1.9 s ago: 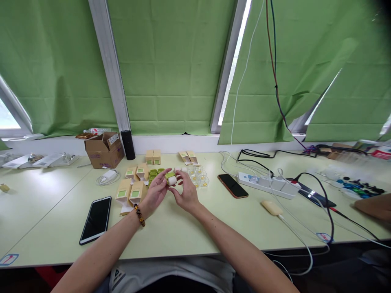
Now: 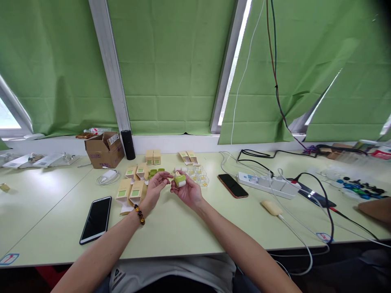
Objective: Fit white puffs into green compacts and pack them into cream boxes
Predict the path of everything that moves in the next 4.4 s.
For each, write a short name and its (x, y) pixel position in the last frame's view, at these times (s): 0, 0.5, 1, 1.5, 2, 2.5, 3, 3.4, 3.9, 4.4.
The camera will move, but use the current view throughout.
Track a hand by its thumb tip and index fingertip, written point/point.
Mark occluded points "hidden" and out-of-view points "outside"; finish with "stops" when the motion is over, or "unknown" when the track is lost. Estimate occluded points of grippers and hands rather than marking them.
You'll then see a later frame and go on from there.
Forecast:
green compact with white puff: (180, 181) (177, 178) (174, 177) (165, 174) (165, 173) (160, 172) stops
clear plastic case with yellow clasp: hidden hidden hidden (195, 178) (195, 178) (176, 175) stops
left hand: (169, 180)/(169, 175) (171, 181)/(170, 175) (172, 180)/(175, 173) (160, 172)/(164, 172) (161, 173)/(163, 173) (155, 171)/(158, 172) stops
right hand: (184, 176)/(178, 172) (182, 177)/(179, 172) (170, 185)/(179, 172) (193, 170)/(191, 171) (199, 174)/(196, 176) (181, 172)/(182, 171) (180, 172)/(176, 173) (182, 171)/(179, 172) (170, 185)/(177, 172) (174, 179)/(178, 171)

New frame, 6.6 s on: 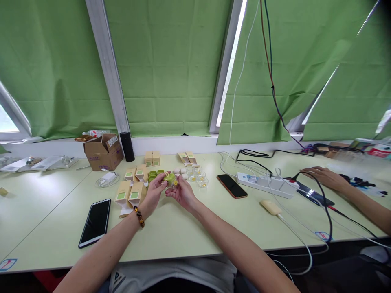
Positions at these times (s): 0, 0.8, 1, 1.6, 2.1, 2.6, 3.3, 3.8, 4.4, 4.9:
green compact with white puff: (170, 178) (173, 177) (172, 176) (169, 178) (170, 178) (173, 176) (174, 178) (170, 176) (166, 181) (172, 195)
clear plastic case with yellow clasp: (172, 181) (173, 179) (172, 178) (169, 179) (170, 179) (174, 179) (175, 179) (170, 178) (166, 183) (172, 198)
left hand: (168, 181)/(169, 173) (171, 184)/(166, 174) (172, 187)/(167, 174) (169, 184)/(166, 173) (165, 188)/(166, 174) (170, 185)/(165, 172) (169, 184)/(168, 175) (166, 181)/(166, 171) (169, 185)/(167, 175) (172, 200)/(177, 190)
right hand: (177, 174)/(171, 176) (180, 173)/(176, 175) (178, 175)/(176, 173) (175, 179)/(175, 172) (166, 189)/(174, 174) (180, 173)/(179, 173) (178, 176)/(171, 177) (171, 181)/(178, 173) (177, 181)/(181, 171) (196, 168)/(191, 165)

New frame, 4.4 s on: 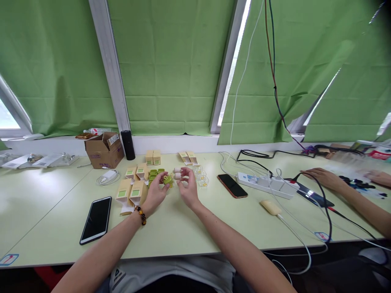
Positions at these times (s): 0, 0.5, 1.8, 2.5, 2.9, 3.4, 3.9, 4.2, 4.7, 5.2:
green compact with white puff: (167, 180) (173, 194) stops
clear plastic case with yellow clasp: (167, 181) (173, 196) stops
cream box with green label: (184, 156) (184, 156) (170, 148) (167, 168) (170, 172) (171, 172) (171, 180) (173, 183) (173, 184) (169, 173)
left hand: (170, 184)/(168, 174) (172, 199)/(178, 189) (160, 172)/(160, 167) (163, 173)/(160, 164) (166, 175)/(163, 166) (166, 176)/(160, 167) (167, 186)/(165, 176) (168, 188)/(171, 185) (165, 188)/(172, 190) (165, 175)/(156, 164)
right hand: (178, 179)/(181, 170) (197, 167)/(191, 165) (181, 175)/(175, 167) (184, 182)/(182, 172) (179, 185)/(176, 173) (176, 187)/(179, 174) (182, 188)/(180, 176) (178, 195)/(181, 180) (185, 184)/(185, 176) (184, 184)/(183, 172)

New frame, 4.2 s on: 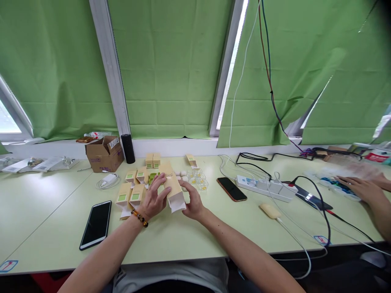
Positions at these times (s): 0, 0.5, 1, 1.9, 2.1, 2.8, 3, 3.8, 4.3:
cream box with green label: (173, 187) (174, 188) (169, 177) (174, 179) stops
left hand: (168, 192)/(171, 189) (165, 192)/(172, 194) (165, 179)/(156, 168) (172, 188)/(172, 179) (171, 186)/(172, 179) (173, 187)/(173, 182) (172, 187)/(174, 182) unknown
right hand: (178, 198)/(181, 184) (185, 188)/(185, 180) (184, 188)/(183, 176) (179, 188)/(177, 176) (178, 189)/(177, 177) (177, 187)/(177, 179) (177, 186)/(177, 179) (179, 185)/(178, 176) (177, 190)/(175, 180)

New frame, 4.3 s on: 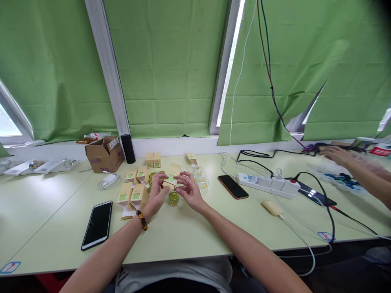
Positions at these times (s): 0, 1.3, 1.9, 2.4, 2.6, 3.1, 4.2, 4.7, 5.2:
green compact with white puff: (173, 198) (173, 198) (173, 198) (173, 198) (174, 196) (179, 191) (179, 191) (184, 177) (180, 181)
clear plastic case with yellow clasp: (173, 200) (173, 200) (173, 200) (173, 200) (174, 199) (179, 194) (179, 194) (184, 179) (179, 183)
cream box with green label: (172, 178) (173, 178) (171, 176) (161, 175) (160, 177) (169, 187) (167, 191) (172, 194) (174, 197)
left hand: (168, 186)/(167, 178) (172, 187)/(171, 180) (172, 188)/(163, 171) (162, 178)/(153, 168) (161, 179)/(155, 169) (165, 191)/(166, 175) (162, 184)/(168, 181) (168, 187)/(172, 178) (168, 189)/(172, 177)
right hand: (177, 189)/(175, 179) (176, 187)/(175, 179) (175, 192)/(172, 182) (175, 200)/(169, 184) (177, 203)/(170, 187) (181, 197)/(178, 185) (179, 196)/(179, 188) (184, 181)/(186, 174) (179, 187)/(179, 179)

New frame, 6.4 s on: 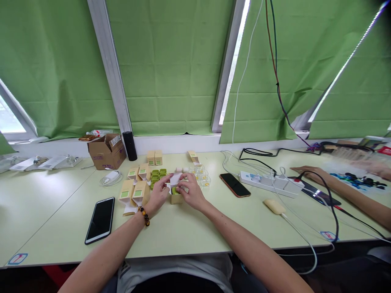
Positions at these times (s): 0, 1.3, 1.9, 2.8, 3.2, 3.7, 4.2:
left hand: (168, 189)/(173, 175) (174, 187)/(169, 177) (172, 188)/(172, 184) (170, 189)/(173, 186) (171, 192)/(175, 190) stops
right hand: (178, 188)/(177, 190) (180, 186)/(182, 175) (179, 188)/(180, 179) (180, 190)/(181, 190) (181, 191)/(181, 192) (180, 195)/(181, 197) (181, 195)/(182, 194)

